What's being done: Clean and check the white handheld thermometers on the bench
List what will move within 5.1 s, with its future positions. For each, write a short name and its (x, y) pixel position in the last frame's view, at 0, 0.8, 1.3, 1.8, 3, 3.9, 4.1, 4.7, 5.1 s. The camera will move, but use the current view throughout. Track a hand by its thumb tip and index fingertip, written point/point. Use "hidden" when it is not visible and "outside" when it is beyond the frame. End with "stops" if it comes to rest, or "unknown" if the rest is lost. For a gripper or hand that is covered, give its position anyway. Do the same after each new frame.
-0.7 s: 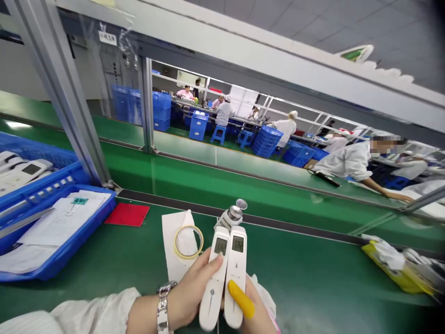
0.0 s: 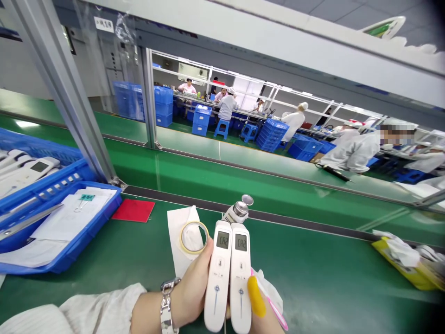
pair of white thermometers: (229, 275) (230, 274) (226, 272) (223, 272) (231, 265) (232, 261) (228, 265) (222, 278) (221, 279)
white cleaning cloth: (271, 293) (271, 293) (271, 293) (271, 293) (271, 293) (271, 293) (271, 293) (271, 293) (266, 251)
pink and white toothbrush: (273, 306) (273, 306) (273, 306) (273, 306) (273, 306) (273, 306) (281, 293) (294, 274) (282, 276)
left hand: (215, 238)/(243, 263) (216, 237)/(238, 244) (237, 266)/(231, 244) (236, 265)/(230, 245) (231, 254)/(231, 236) (249, 326)/(242, 262) (228, 319)/(231, 279) (220, 330)/(224, 294) (221, 322)/(223, 296)
right hand: (239, 274)/(228, 281) (248, 271)/(228, 269) (243, 268)/(221, 254) (226, 280)/(214, 267) (232, 270)/(232, 247) (227, 277)/(226, 254) (248, 285)/(242, 264) (292, 293)/(298, 280) (296, 247)/(293, 239)

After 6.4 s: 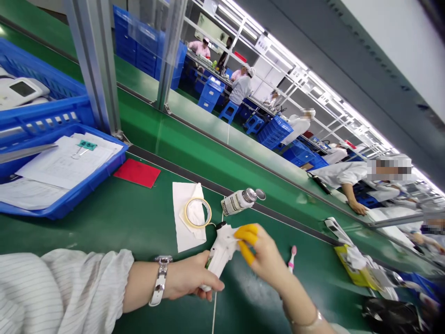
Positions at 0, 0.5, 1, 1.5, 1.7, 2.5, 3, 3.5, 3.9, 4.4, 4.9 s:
white cleaning cloth: (229, 240) (221, 243) (230, 236) (230, 242) (229, 245) (233, 255) (236, 248) (228, 266) (237, 246) (229, 262) (257, 203)
right hand: (244, 242)/(235, 240) (227, 247)/(220, 247) (231, 241)/(224, 240) (230, 243)/(225, 245) (230, 245)/(225, 247) (233, 240)/(228, 240) (232, 240)/(227, 239) (225, 244)/(223, 248) (230, 242)/(227, 246) (229, 244)/(226, 248) (255, 193)/(251, 193)

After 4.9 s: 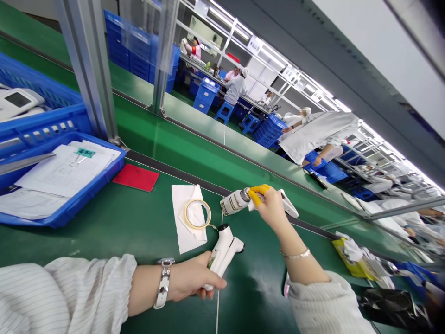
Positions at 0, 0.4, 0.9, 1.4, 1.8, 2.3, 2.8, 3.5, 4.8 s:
white cleaning cloth: (253, 202) (252, 205) (232, 248) (229, 267) (230, 258) (231, 257) (234, 248) (236, 251) (230, 265)
left hand: (224, 287)/(221, 269) (224, 288)/(221, 269) (224, 287)/(221, 269) (224, 288)/(222, 270) (225, 288)/(222, 272) (224, 288)/(221, 271) (225, 285)/(222, 270) (227, 279)/(222, 269) (223, 281)/(222, 267)
right hand: (252, 192)/(248, 193) (250, 193)/(247, 193) (228, 240)/(226, 245) (225, 245)/(223, 249) (227, 244)/(224, 249) (227, 242)/(226, 246) (228, 243)/(226, 246) (230, 244)/(228, 248) (227, 247)/(226, 251)

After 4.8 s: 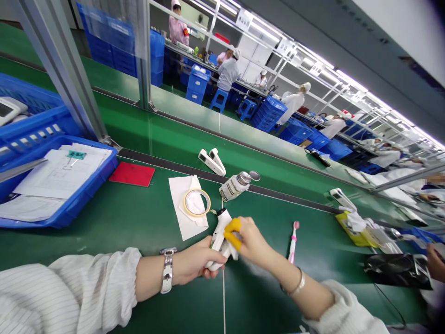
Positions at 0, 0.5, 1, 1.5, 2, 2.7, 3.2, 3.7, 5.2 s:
white cleaning cloth: (232, 246) (232, 246) (234, 227) (222, 220) (230, 222) (233, 221) (234, 227) (233, 240) (233, 234)
pair of white thermometers: (212, 161) (212, 161) (212, 161) (183, 154) (212, 156) (278, 212) (280, 216) stops
right hand: (228, 230)/(228, 233) (228, 229)/(226, 231) (228, 226)/(226, 228) (186, 163)/(191, 155) (216, 155)/(220, 156) (268, 222)/(264, 217) (230, 224)/(228, 226) (232, 229)/(227, 232) (232, 229)/(227, 231)

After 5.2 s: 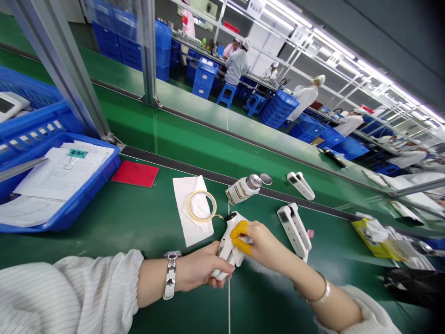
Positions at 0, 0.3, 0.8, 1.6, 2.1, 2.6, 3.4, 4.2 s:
pair of white thermometers: (229, 247) (228, 247) (229, 247) (231, 247) (231, 246) (229, 246) (232, 247) (236, 257)
white cleaning cloth: (241, 244) (241, 244) (239, 243) (239, 223) (240, 215) (234, 218) (251, 213) (244, 210)
pair of white thermometers: (300, 186) (300, 186) (300, 186) (300, 186) (300, 186) (300, 186) (254, 169) (278, 215)
right hand: (239, 237)/(234, 240) (240, 235)/(235, 239) (238, 237)/(234, 243) (245, 225)/(240, 224) (248, 223)/(244, 222) (242, 228)/(237, 230) (256, 178)/(258, 174) (252, 215)/(247, 204)

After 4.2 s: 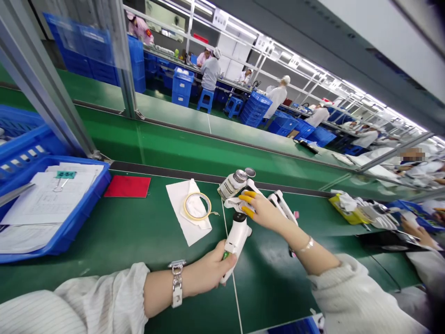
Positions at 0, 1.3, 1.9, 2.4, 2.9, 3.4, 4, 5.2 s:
pair of white thermometers: (235, 245) (241, 245) (233, 237) (235, 233) (231, 243) (231, 239) (231, 243) (235, 242)
white cleaning cloth: (236, 203) (277, 235) (250, 253) (258, 256) (241, 233) (235, 236) (242, 235) (271, 284)
pink and white toothbrush: (296, 218) (296, 218) (296, 218) (296, 218) (296, 218) (296, 218) (296, 218) (299, 233)
left hand: (239, 255)/(236, 246) (241, 269)/(235, 250) (239, 257)/(232, 243) (225, 253)/(227, 234) (220, 258)/(231, 242) (223, 254)/(229, 247) (224, 254)/(232, 241) (221, 257)/(229, 240)
right hand: (244, 207)/(239, 198) (282, 235)/(274, 228) (259, 258)/(250, 254) (275, 248)/(267, 244) (238, 244)/(234, 244) (234, 249)/(230, 246) (244, 243)/(241, 241) (302, 261)/(297, 247)

